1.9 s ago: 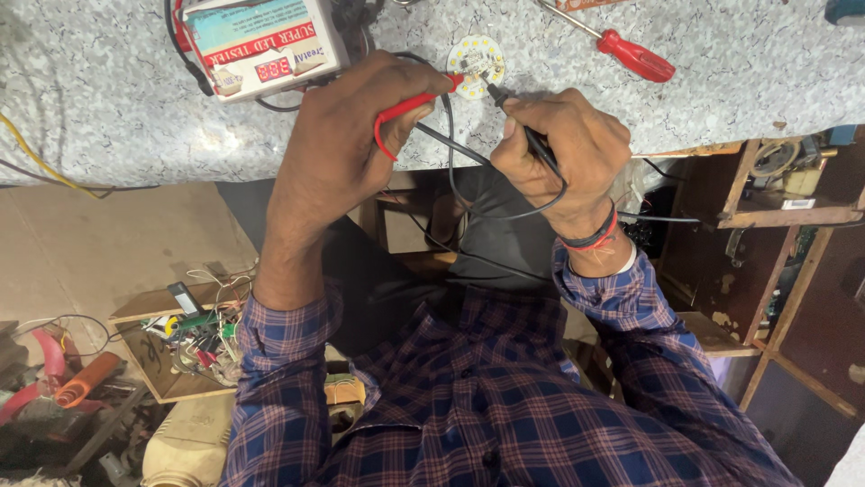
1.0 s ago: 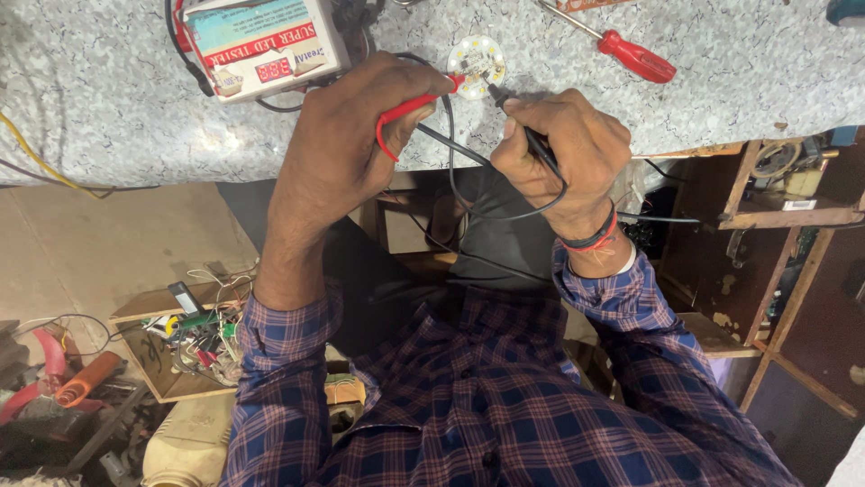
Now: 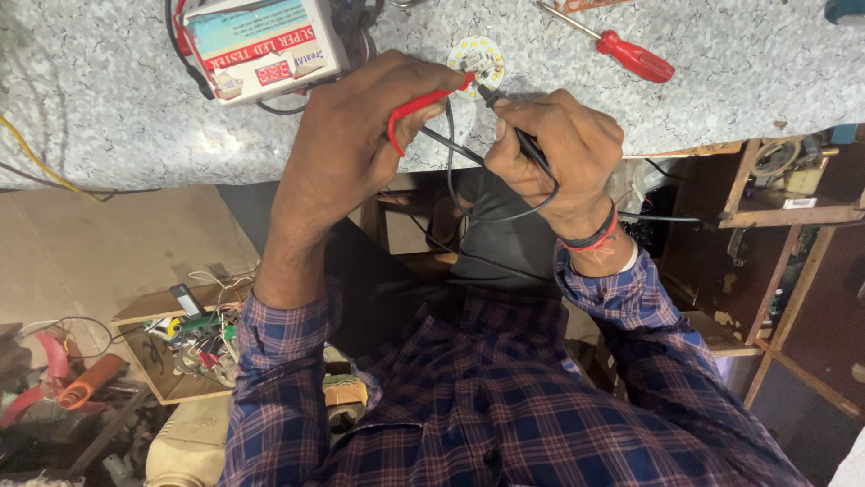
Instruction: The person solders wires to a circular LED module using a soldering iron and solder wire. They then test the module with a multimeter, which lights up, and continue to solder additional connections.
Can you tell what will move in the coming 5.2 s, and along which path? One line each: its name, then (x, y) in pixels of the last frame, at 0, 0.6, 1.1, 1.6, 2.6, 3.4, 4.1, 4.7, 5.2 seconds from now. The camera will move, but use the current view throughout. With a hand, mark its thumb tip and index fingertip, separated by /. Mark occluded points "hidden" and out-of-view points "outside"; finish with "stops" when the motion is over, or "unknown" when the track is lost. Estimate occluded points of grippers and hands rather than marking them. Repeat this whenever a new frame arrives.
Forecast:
red test probe: (431, 97) (429, 96) (430, 95) (423, 96) (429, 106) (428, 113) (437, 122) (424, 118) (422, 119)
black test probe: (514, 124) (514, 126) (514, 126) (525, 130) (538, 137) (551, 141) (547, 137) stops
left hand: (446, 112)/(452, 81) (447, 109)/(450, 81) (445, 107)/(457, 74) (438, 106)/(442, 88) (444, 117)/(447, 97) (444, 120)/(448, 103) (451, 136)/(454, 116) (443, 131)/(440, 114) (440, 133)/(437, 113)
right hand: (500, 116)/(512, 109) (500, 117)/(512, 113) (500, 118)/(512, 114) (513, 123)/(525, 116) (532, 128)/(543, 124) (544, 131)/(555, 132) (541, 127)/(549, 129) stops

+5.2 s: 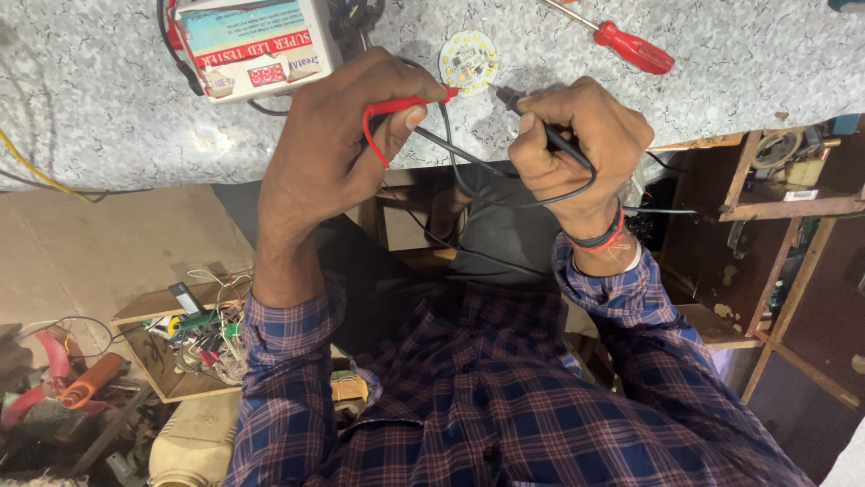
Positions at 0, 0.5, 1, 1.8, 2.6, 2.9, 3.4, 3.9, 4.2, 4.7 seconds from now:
red test probe: (411, 101) (409, 103) (414, 98) (454, 49) (459, 52) (456, 52) (457, 48) stops
left hand: (430, 117)/(426, 96) (427, 117)/(427, 99) (426, 111)/(432, 90) (472, 61)/(465, 52) (470, 67)/(474, 55) (475, 64)/(472, 54) (471, 61)/(472, 50) (475, 58)/(473, 48) (470, 54)/(472, 42) (453, 55)/(464, 39)

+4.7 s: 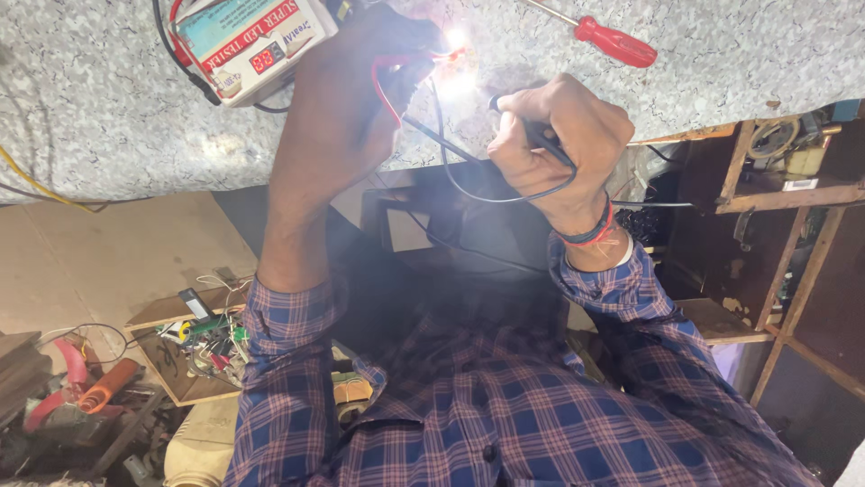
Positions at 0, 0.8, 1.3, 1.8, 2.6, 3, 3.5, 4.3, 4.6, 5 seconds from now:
red test probe: (419, 58) (419, 57) (420, 55) (422, 60) (426, 73) (426, 86) (425, 91) (416, 96) (424, 89) (427, 90)
black test probe: (523, 124) (528, 104) (529, 100) (543, 98) (544, 85) (558, 76) (559, 80) (559, 84) (558, 109) (541, 112)
left hand: (418, 68)/(428, 52) (432, 66)/(433, 55) (438, 65)/(432, 51) (438, 70)/(436, 60) (434, 86)/(440, 70) (441, 98)/(444, 87) (441, 105)/(444, 94) (430, 109)/(444, 88) (435, 99)/(442, 87) (436, 101)/(446, 85)
right hand: (515, 115)/(516, 107) (517, 91)/(527, 91) (513, 87)/(523, 81) (518, 81)/(526, 79) (537, 71)/(533, 78) (544, 58)/(542, 76) (550, 69)/(541, 80) (541, 76)/(543, 82) (546, 89)/(546, 90) (528, 98)/(532, 97)

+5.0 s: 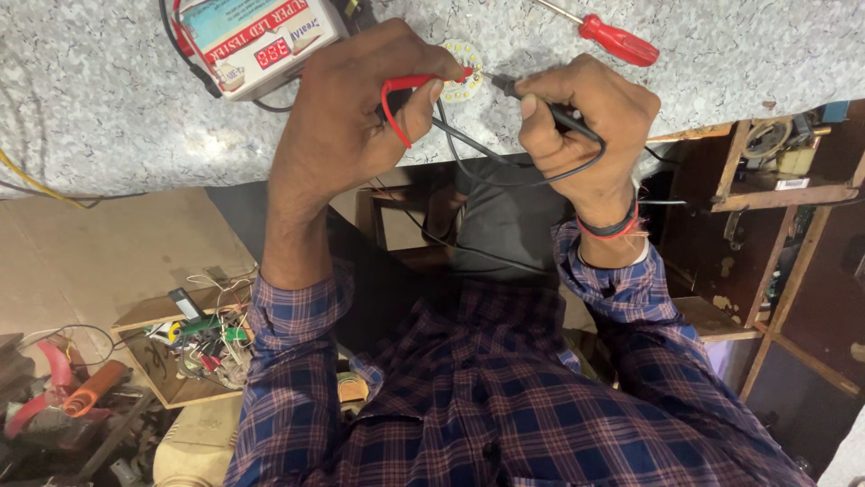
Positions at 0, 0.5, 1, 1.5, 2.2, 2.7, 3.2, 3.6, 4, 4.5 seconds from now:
red test probe: (427, 80) (428, 78) (430, 78) (425, 81) (429, 73) (422, 78) (424, 75) (427, 66) (417, 68) (401, 73)
left hand: (437, 91)/(446, 75) (436, 89)/(446, 74) (436, 91)/(445, 72) (420, 88)/(428, 70) (440, 87)/(449, 71) (412, 113)/(401, 63) (434, 87)/(432, 69) (437, 91)/(434, 69) (425, 91)/(436, 62) (413, 86)/(420, 77)
right hand: (528, 90)/(531, 89) (521, 105)/(529, 104) (518, 107)/(525, 105) (527, 111)/(525, 103) (520, 101)/(526, 100) (526, 111)/(522, 104) (534, 98)/(531, 91) (539, 93)/(531, 87) (526, 91)/(523, 88) (521, 87)/(528, 84)

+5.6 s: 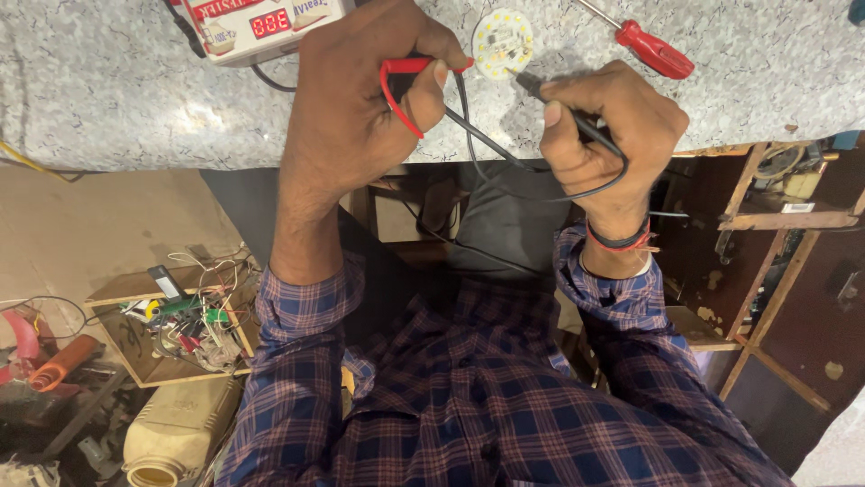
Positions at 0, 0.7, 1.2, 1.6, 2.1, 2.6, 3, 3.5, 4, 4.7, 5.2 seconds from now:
red test probe: (426, 65) (437, 67) (425, 71) (428, 70) (428, 69) (427, 66) (435, 57) (445, 52) (440, 51) (440, 48) (157, 23)
black test probe: (564, 110) (543, 110) (535, 115) (533, 114) (532, 114) (524, 108) (517, 115) (519, 115) (515, 116) (532, 116) (526, 68)
left hand: (440, 71)/(441, 70) (467, 76)/(466, 61) (463, 82)/(456, 68) (463, 80)/(459, 66) (461, 79)/(460, 60) (460, 77)/(459, 58) (463, 67)/(467, 47) (480, 61)/(476, 50) (473, 62)/(473, 50) (474, 57)/(471, 44) (154, 42)/(116, 10)
right hand: (548, 97)/(556, 95) (539, 96)/(546, 88) (531, 105)/(541, 98) (526, 100)/(538, 98) (525, 103)/(539, 98) (515, 98)/(528, 93) (509, 105)/(518, 95) (513, 106)/(520, 97) (511, 108)/(517, 96) (535, 106)/(541, 99) (512, 98)/(529, 90)

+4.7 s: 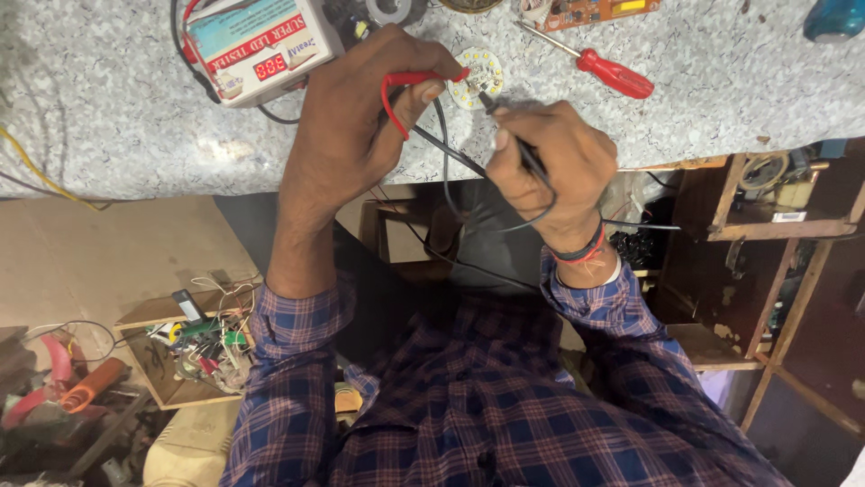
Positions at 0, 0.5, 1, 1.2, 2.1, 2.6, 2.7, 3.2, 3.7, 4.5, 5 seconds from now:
red test probe: (426, 77) (170, 73) (69, 74) (95, 69) stops
black test probe: (515, 135) (496, 109) (275, 79) (176, 66) stops
black power plug: hidden hidden hidden hidden (821, 232) (607, 296) (502, 292) (196, 288) (212, 260) (424, 178) (453, 126)
left hand: (442, 84)/(440, 73) (161, 84)/(129, 60) (90, 147)/outside (120, 200)/outside (577, 300)/(601, 294) (563, 356)/(576, 301) (555, 339)/(553, 296) (170, 275)/(190, 263) (183, 242)/(173, 226) (439, 176)/(427, 150) (462, 117)/(448, 103)
right hand: (509, 125)/(514, 119) (483, 119)/(498, 111) (223, 105)/(163, 59) (342, 177)/(301, 140) (822, 233)/(798, 237) (613, 330)/(610, 319) (519, 328)/(525, 310) (451, 141)/(458, 103) (347, 83)/(333, 53) (439, 153)/(415, 131) (495, 126)/(491, 98)

